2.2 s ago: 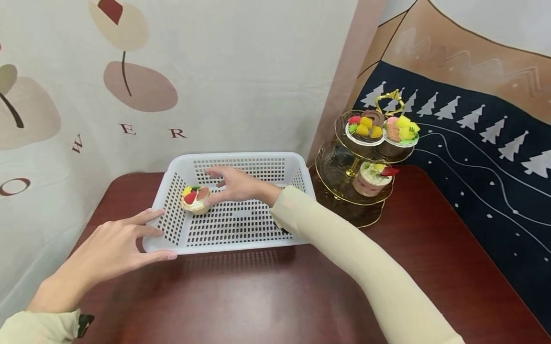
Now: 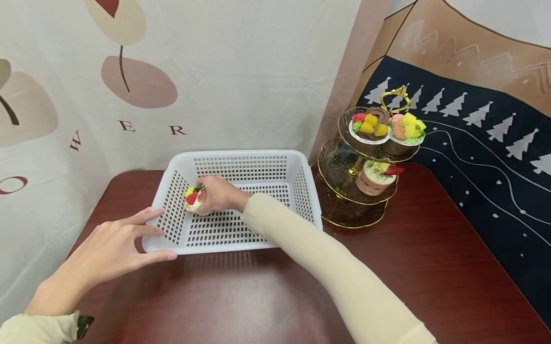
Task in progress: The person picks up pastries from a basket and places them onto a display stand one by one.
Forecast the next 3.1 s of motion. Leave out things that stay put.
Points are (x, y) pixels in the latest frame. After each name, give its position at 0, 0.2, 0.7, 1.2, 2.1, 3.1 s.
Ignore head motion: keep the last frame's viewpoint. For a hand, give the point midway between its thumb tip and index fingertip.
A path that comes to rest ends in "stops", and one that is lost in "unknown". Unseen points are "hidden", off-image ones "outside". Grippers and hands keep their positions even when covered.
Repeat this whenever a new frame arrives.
cream fruit tart with strawberry and biscuit: (197, 199) (196, 194) (211, 176) (242, 176) (324, 173) hidden
right hand: (189, 198) (188, 193) (200, 179) (231, 176) (315, 174) unknown

